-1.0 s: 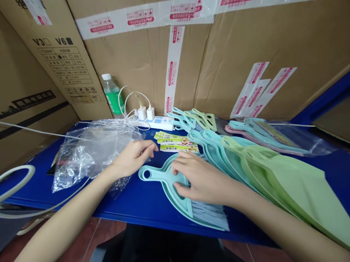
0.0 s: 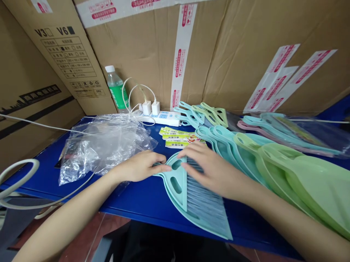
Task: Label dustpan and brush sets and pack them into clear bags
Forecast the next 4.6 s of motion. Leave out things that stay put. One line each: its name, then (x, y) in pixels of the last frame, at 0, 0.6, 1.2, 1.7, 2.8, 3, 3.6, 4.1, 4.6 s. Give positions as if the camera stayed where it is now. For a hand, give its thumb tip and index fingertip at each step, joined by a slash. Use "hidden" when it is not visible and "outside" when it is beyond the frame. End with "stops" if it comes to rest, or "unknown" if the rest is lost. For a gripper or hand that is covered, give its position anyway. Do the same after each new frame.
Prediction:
light blue dustpan: (189, 196) (191, 195) (192, 196) (191, 191) (189, 185) (187, 185) (185, 184) stops
light blue hand brush: (187, 188) (186, 186) (187, 187) (186, 182) (184, 178) (183, 178) stops
left hand: (173, 169)/(157, 172) (176, 173)/(158, 175) (174, 174)/(156, 174) (171, 167)/(157, 172) (165, 162)/(157, 172) (163, 161)/(156, 171) (161, 160)/(151, 168) (159, 160)/(156, 167) (159, 160)/(158, 167)
right hand: (182, 162)/(177, 163) (186, 156)/(177, 154) (179, 166)/(174, 153) (194, 157)/(198, 163) (204, 154)/(205, 163) (204, 153)/(206, 162) (202, 150)/(204, 161) (199, 153)/(201, 162) (198, 152)/(200, 163)

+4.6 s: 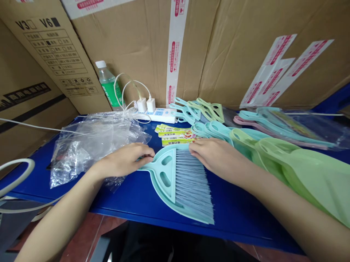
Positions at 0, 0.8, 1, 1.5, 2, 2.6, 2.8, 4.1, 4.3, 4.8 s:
left hand: (153, 159)/(153, 166) (145, 159)/(152, 163) (139, 162)/(152, 161) (134, 160)/(152, 160) (134, 160)/(152, 159) (133, 159)/(150, 160) (144, 152)/(155, 153) (150, 146)/(154, 147) stops
right hand: (194, 149)/(196, 160) (197, 150)/(199, 160) (199, 149)/(199, 160) (199, 149)/(198, 159) (198, 147)/(197, 155) (200, 142)/(196, 148) (198, 140)/(193, 146) (194, 141)/(186, 147) (193, 138)/(189, 147) (196, 138)/(184, 140)

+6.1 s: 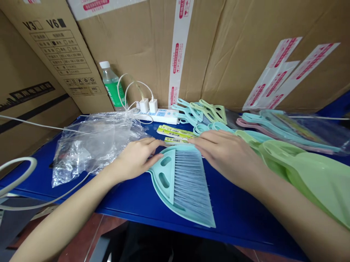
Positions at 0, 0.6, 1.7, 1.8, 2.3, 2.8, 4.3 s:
yellow-green label card: (180, 142) (180, 171) (192, 177) (192, 177) (191, 179) (190, 181) (188, 181)
left hand: (162, 154)/(164, 147) (168, 158)/(175, 154) (165, 163)/(175, 166) (165, 166)/(176, 171) (174, 175)/(177, 178) (175, 169)/(173, 175) (173, 164)/(169, 169)
right hand: (197, 143)/(188, 148) (183, 151)/(177, 134) (192, 169)/(180, 138) (192, 169)/(181, 138) (188, 166)/(180, 139) (183, 191)/(176, 159) (183, 193)/(179, 157)

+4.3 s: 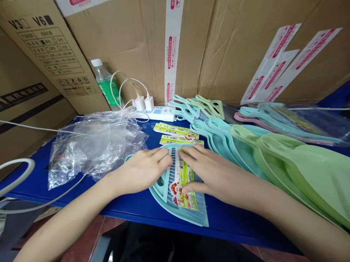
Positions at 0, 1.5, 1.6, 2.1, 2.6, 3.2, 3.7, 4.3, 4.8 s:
light blue dustpan: (174, 183) (174, 183) (174, 183) (170, 186) (171, 185) (168, 170) (174, 170) (174, 176) (174, 177)
light blue hand brush: (168, 178) (168, 178) (168, 178) (166, 177) (166, 176) (162, 165) (167, 163) (167, 168) (167, 168)
yellow-green label card: (185, 179) (185, 179) (184, 180) (183, 179) (183, 179) (180, 166) (185, 167) (186, 173) (188, 172)
left hand: (168, 162)/(165, 168) (178, 205)/(182, 197) (171, 184)/(174, 182) (133, 163)/(152, 146) (142, 170)/(157, 137) (136, 161)/(149, 128) (139, 161)/(152, 128) (140, 166)/(155, 138) (143, 166)/(163, 145)
right hand: (180, 191)/(175, 155) (180, 197)/(175, 155) (178, 192)/(173, 154) (177, 188)/(173, 153) (178, 171)/(176, 145) (180, 144)/(194, 116) (184, 153)/(179, 144) (182, 160)/(177, 149) (181, 157)/(175, 147)

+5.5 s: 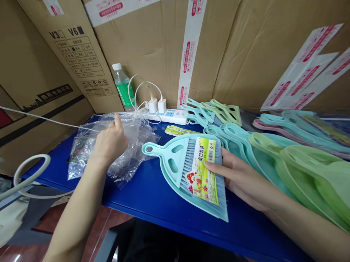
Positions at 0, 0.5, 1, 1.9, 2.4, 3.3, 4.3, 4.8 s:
light blue dustpan: (188, 172) (201, 157) (220, 140) (216, 146) (212, 154) (217, 166) (189, 175) (191, 172)
light blue hand brush: (184, 163) (195, 149) (213, 133) (210, 139) (205, 146) (208, 157) (182, 166) (185, 165)
yellow-green label card: (203, 170) (219, 158) (240, 142) (236, 146) (229, 154) (233, 165) (200, 174) (204, 172)
clear plastic bag: (116, 149) (125, 150) (150, 159) (157, 165) (150, 165) (144, 159) (151, 166) (153, 169)
left hand: (125, 135)/(119, 113) (126, 135)/(133, 111) (161, 179)/(185, 197) (146, 189)/(178, 184) (168, 166)/(160, 164) (149, 149)/(149, 152) (184, 171)/(184, 176) (137, 137)/(141, 138)
right hand: (197, 156)/(197, 149) (213, 146)/(213, 137) (236, 131)/(238, 122) (231, 138)/(228, 126) (225, 144)/(224, 135) (230, 154)/(227, 141) (202, 165)/(197, 154) (205, 162)/(197, 153)

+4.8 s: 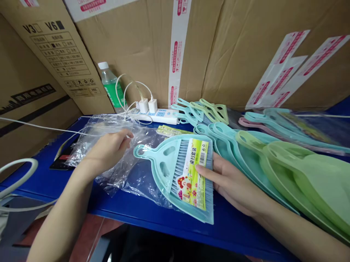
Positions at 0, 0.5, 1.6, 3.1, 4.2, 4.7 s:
light blue dustpan: (180, 173) (180, 173) (184, 178) (176, 175) (177, 179) (176, 179)
light blue hand brush: (176, 166) (175, 167) (177, 171) (170, 169) (171, 173) (170, 173)
clear plastic bag: (143, 172) (142, 174) (154, 177) (169, 179) (171, 181) (170, 182)
left hand: (126, 139)/(131, 141) (136, 148)/(137, 144) (141, 164)/(137, 146) (136, 164)/(135, 151) (137, 168)/(135, 155) (136, 169)/(135, 156)
right hand: (193, 162)/(187, 154) (193, 163)/(189, 155) (195, 160)/(189, 153) (192, 172)/(183, 153) stops

